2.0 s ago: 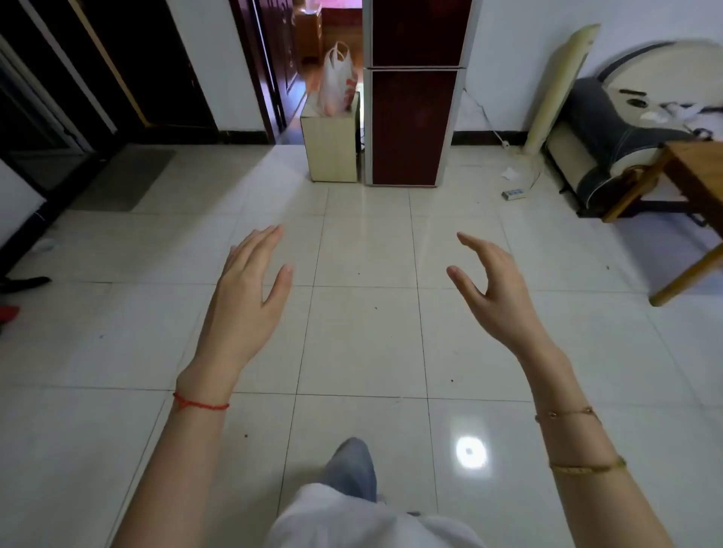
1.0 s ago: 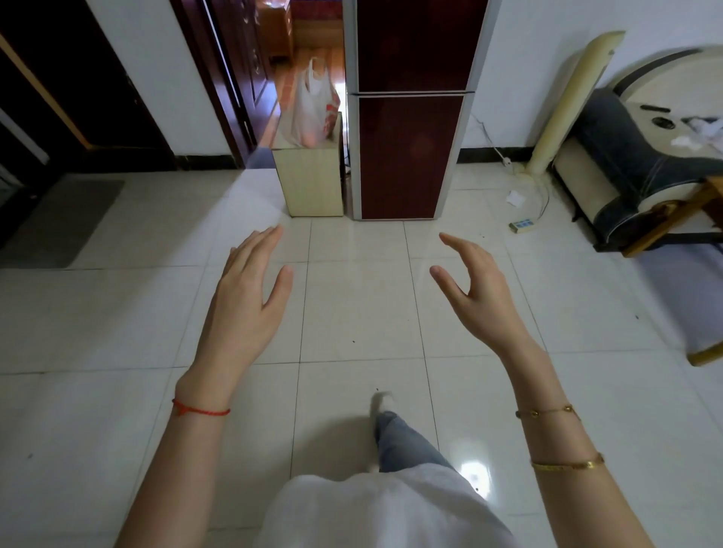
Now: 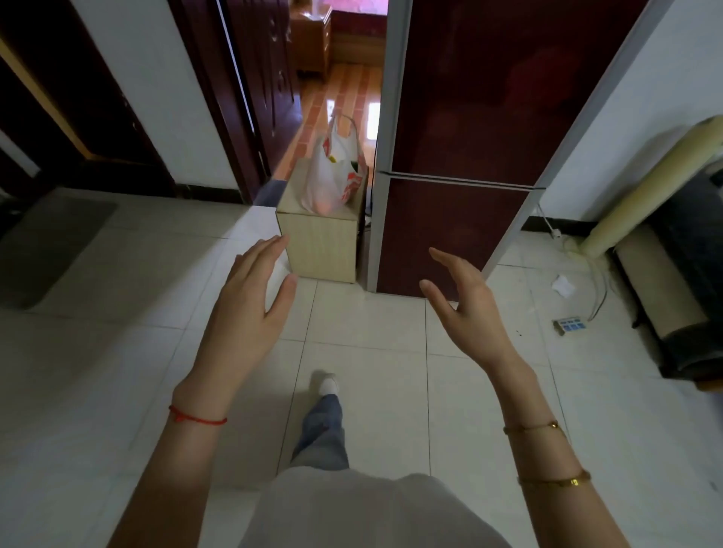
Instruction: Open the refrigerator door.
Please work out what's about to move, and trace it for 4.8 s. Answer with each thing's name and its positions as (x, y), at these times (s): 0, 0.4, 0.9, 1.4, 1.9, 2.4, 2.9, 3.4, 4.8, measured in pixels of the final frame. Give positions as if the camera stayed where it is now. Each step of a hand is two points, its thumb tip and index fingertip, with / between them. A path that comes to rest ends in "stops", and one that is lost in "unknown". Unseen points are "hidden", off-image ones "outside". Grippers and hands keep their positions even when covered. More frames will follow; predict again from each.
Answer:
maroon upper refrigerator door: (497, 90) (497, 90) (497, 90) (497, 90) outside outside outside (564, 18) outside
left hand: (290, 275)/(283, 235) (282, 166)/(282, 139) (282, 131)/(283, 110) (329, 87)/(332, 71) (385, 23)/(378, 6) (392, 34)/(397, 18) (388, 50)/(394, 44) (422, 78)/(429, 76) (660, 143)/(702, 98)
right hand: (422, 282)/(431, 251) (381, 186)/(392, 165) (359, 153)/(370, 135) (397, 67)/(410, 44) outside outside outside (445, 34)/outside outside

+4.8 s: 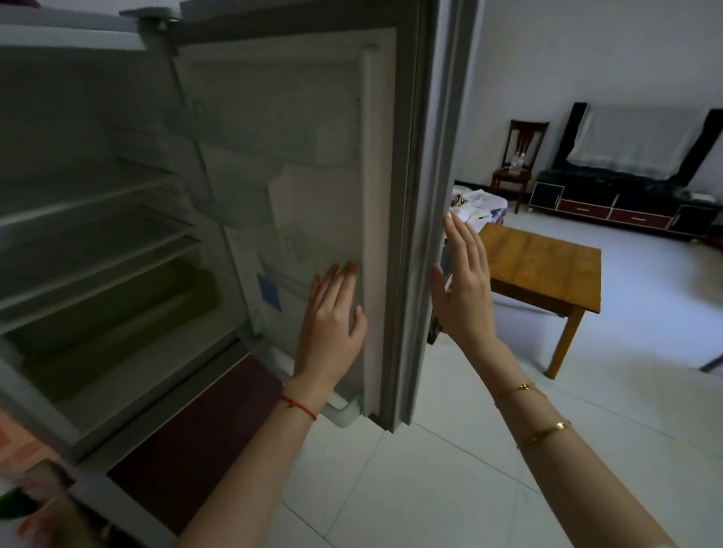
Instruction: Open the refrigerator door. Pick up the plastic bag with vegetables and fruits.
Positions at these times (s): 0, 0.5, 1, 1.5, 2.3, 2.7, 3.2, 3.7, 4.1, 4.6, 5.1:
maroon upper refrigerator door: (322, 209) (330, 187) (313, 174) (289, 171) (284, 180) (301, 290) stops
left hand: (357, 305)/(350, 265) (410, 263)/(408, 228) (418, 231)/(421, 205) (418, 212)/(416, 189) (425, 210)/(415, 190) (412, 249)/(393, 232) (395, 356)/(366, 346) (295, 511)/(254, 506) outside outside outside
right hand: (439, 263)/(451, 219) (468, 199)/(476, 173) (458, 165)/(459, 151) (437, 148)/(436, 140) (441, 161)/(445, 147) (443, 203)/(435, 188) (420, 282)/(399, 266) (330, 368)/(303, 347) (218, 437)/(190, 416) (17, 448)/outside outside

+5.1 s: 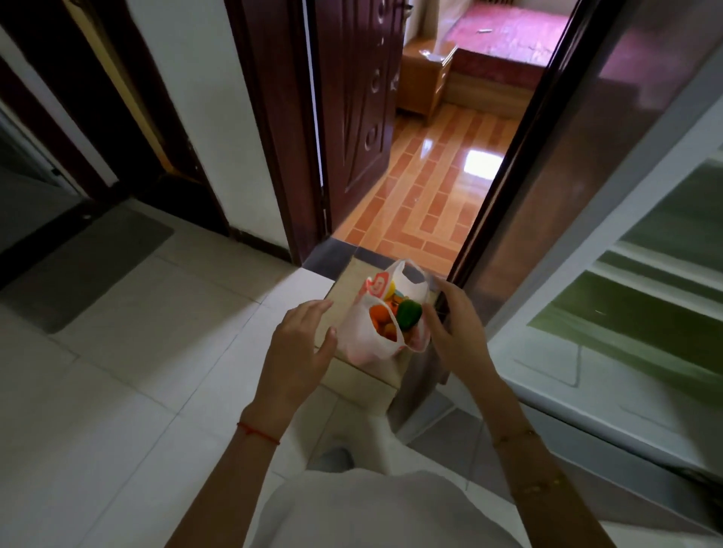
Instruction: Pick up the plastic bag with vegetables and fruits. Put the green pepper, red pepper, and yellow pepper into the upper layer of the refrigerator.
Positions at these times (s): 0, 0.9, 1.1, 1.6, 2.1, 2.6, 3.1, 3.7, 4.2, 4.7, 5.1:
white plastic bag with red print: (382, 322) (387, 311) (385, 310) (368, 322) (358, 358) (369, 413) (499, 454) (644, 401) (624, 415) (640, 430) (654, 430)
green bell pepper: (408, 314) (408, 314) (408, 314) (371, 321) (361, 364) (363, 427) (501, 495) (722, 477) outside (653, 450) (638, 439)
red bell pepper: hidden hidden hidden (354, 341) (333, 378) (332, 429) (452, 472) (600, 437) stops
potato-like yellow pepper: hidden hidden hidden (368, 350) (355, 395) (353, 453) (467, 494) (611, 451) stops
orange: (380, 315) (380, 315) (380, 315) (349, 323) (335, 357) (344, 395) (460, 425) (573, 387) stops
orange: hidden hidden hidden (386, 331) (379, 387) (378, 459) (517, 520) (609, 506) (683, 494) stops
yellow apple: (389, 290) hidden hidden (389, 307) (389, 351) (401, 419) (548, 479) outside outside stops
left hand: (336, 326)/(330, 304) (394, 301)/(388, 302) (389, 293)/(380, 292) (341, 288)/(337, 269) (321, 322)/(320, 289) (323, 377)/(340, 332) (502, 444)/(544, 376) (686, 380)/outside (669, 418)/(676, 350) (693, 420)/(694, 349) (716, 417)/(722, 341)
right hand: (423, 303)/(430, 282) (405, 271)/(413, 261) (405, 267)/(408, 272) (406, 266)/(405, 270) (411, 323)/(410, 318) (456, 413)/(449, 400) outside/(722, 479) outside outside (646, 475)/(677, 402) (633, 465)/(660, 400)

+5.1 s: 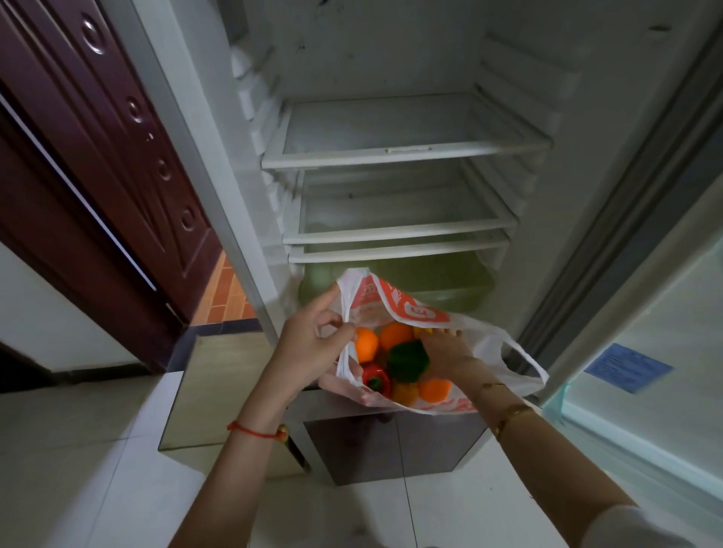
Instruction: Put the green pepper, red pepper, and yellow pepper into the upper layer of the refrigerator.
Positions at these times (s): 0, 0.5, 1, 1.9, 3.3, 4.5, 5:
green bell pepper: (407, 360) (416, 300) (354, 94) (310, 107) stops
red bell pepper: (375, 381) (375, 381) (375, 381) (375, 381) (403, 203) (371, 109) (371, 109)
potato-like yellow pepper: (404, 393) (404, 393) (404, 393) (404, 393) (404, 393) (404, 393) (395, 381)
left hand: (358, 323)/(345, 272) (358, 306)/(346, 257) (350, 294)/(344, 250) (349, 302)/(334, 258) (347, 294)/(341, 250) (358, 302)/(350, 255) (359, 320)/(354, 270)
right hand: (416, 381)/(415, 324) (412, 309)/(414, 269) (344, 101)/(371, 64) (367, 243)/(367, 250) (409, 209)/(416, 177) (386, 312)/(381, 314) (389, 378)/(387, 358)

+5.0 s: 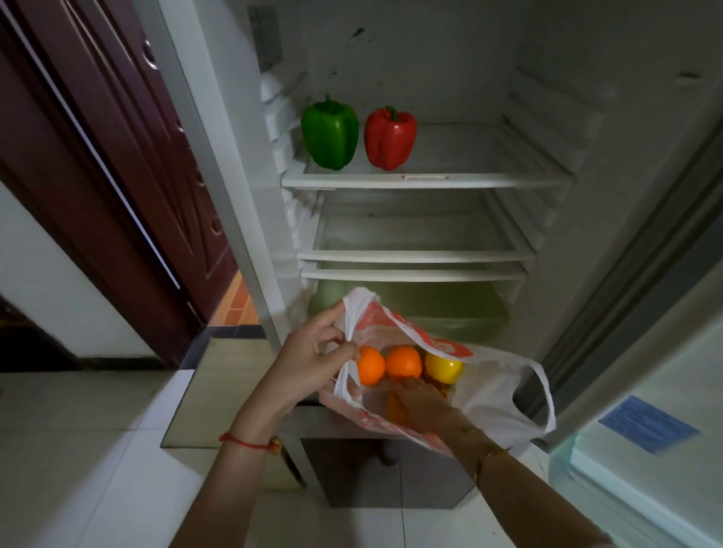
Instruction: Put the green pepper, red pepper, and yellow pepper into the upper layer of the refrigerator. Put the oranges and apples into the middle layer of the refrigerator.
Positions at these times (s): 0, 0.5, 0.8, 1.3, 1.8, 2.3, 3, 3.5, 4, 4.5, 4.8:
white plastic bag with red print: (418, 379) (417, 376) (420, 372) (421, 373) (410, 373) (413, 369) (412, 368) (400, 356) (389, 355) (411, 363) (409, 371)
potato-like yellow pepper: (395, 408) (399, 377) (428, 236) (439, 144) stops
orange: (403, 363) (403, 363) (403, 363) (403, 363) (403, 363) (399, 360) (398, 283) (361, 229) (335, 218) stops
orange: (369, 365) (369, 365) (369, 365) (369, 365) (369, 365) (369, 365) (369, 365) (369, 365) (369, 365) (369, 365) (393, 385)
left hand: (359, 344)/(358, 293) (363, 329)/(353, 279) (362, 318)/(365, 272) (359, 320)/(353, 272) (347, 327)/(347, 278) (353, 330)/(344, 280) (357, 312)/(351, 260) (348, 308)/(348, 260) (340, 313)/(336, 265) (350, 324)/(347, 274) (350, 333)/(345, 281)
right hand: (389, 404)/(390, 383) (391, 396)/(383, 353) (440, 263)/(444, 225) (434, 160)/(455, 136) (406, 315)/(404, 325) (394, 359)/(401, 350) (393, 308)/(411, 263) (353, 247)/(373, 215) (333, 237)/(358, 215) (390, 379)/(398, 375) (400, 398)/(398, 364)

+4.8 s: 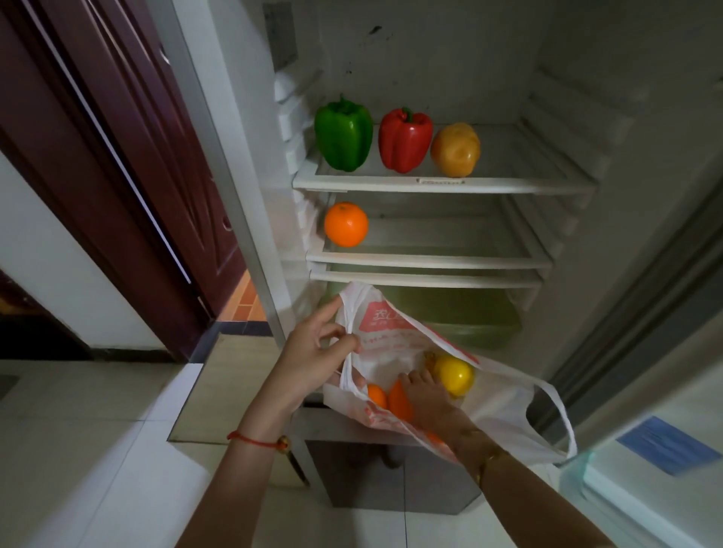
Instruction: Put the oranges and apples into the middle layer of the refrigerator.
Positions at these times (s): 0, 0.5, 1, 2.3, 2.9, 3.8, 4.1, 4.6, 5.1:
white plastic bag with red print: (418, 382) (411, 384) (407, 370) (423, 381) (414, 383) (413, 368) (414, 371) (428, 380) (426, 390)
orange: (402, 400) (414, 320) (405, 230) (390, 224) stops
orange: (376, 397) (376, 397) (376, 397) (377, 401) (388, 348) (437, 224) stops
orange: (435, 437) (435, 437) (435, 437) (435, 437) (435, 437) (435, 437) (435, 437) (438, 425) (433, 423)
left hand: (358, 340)/(355, 287) (360, 332)/(359, 282) (358, 324)/(363, 276) (358, 347)/(353, 295) (364, 336)/(360, 284) (373, 313)/(375, 262) (374, 319)/(377, 269) (378, 351)/(381, 294) (366, 362)/(371, 305)
right hand: (407, 405)/(406, 370) (405, 341)/(421, 297) (392, 249)/(417, 215) (372, 401)/(373, 371) (383, 373)/(387, 325) (424, 239)/(457, 220) (446, 248)/(461, 245) (416, 406)/(437, 416) (422, 406)/(441, 403)

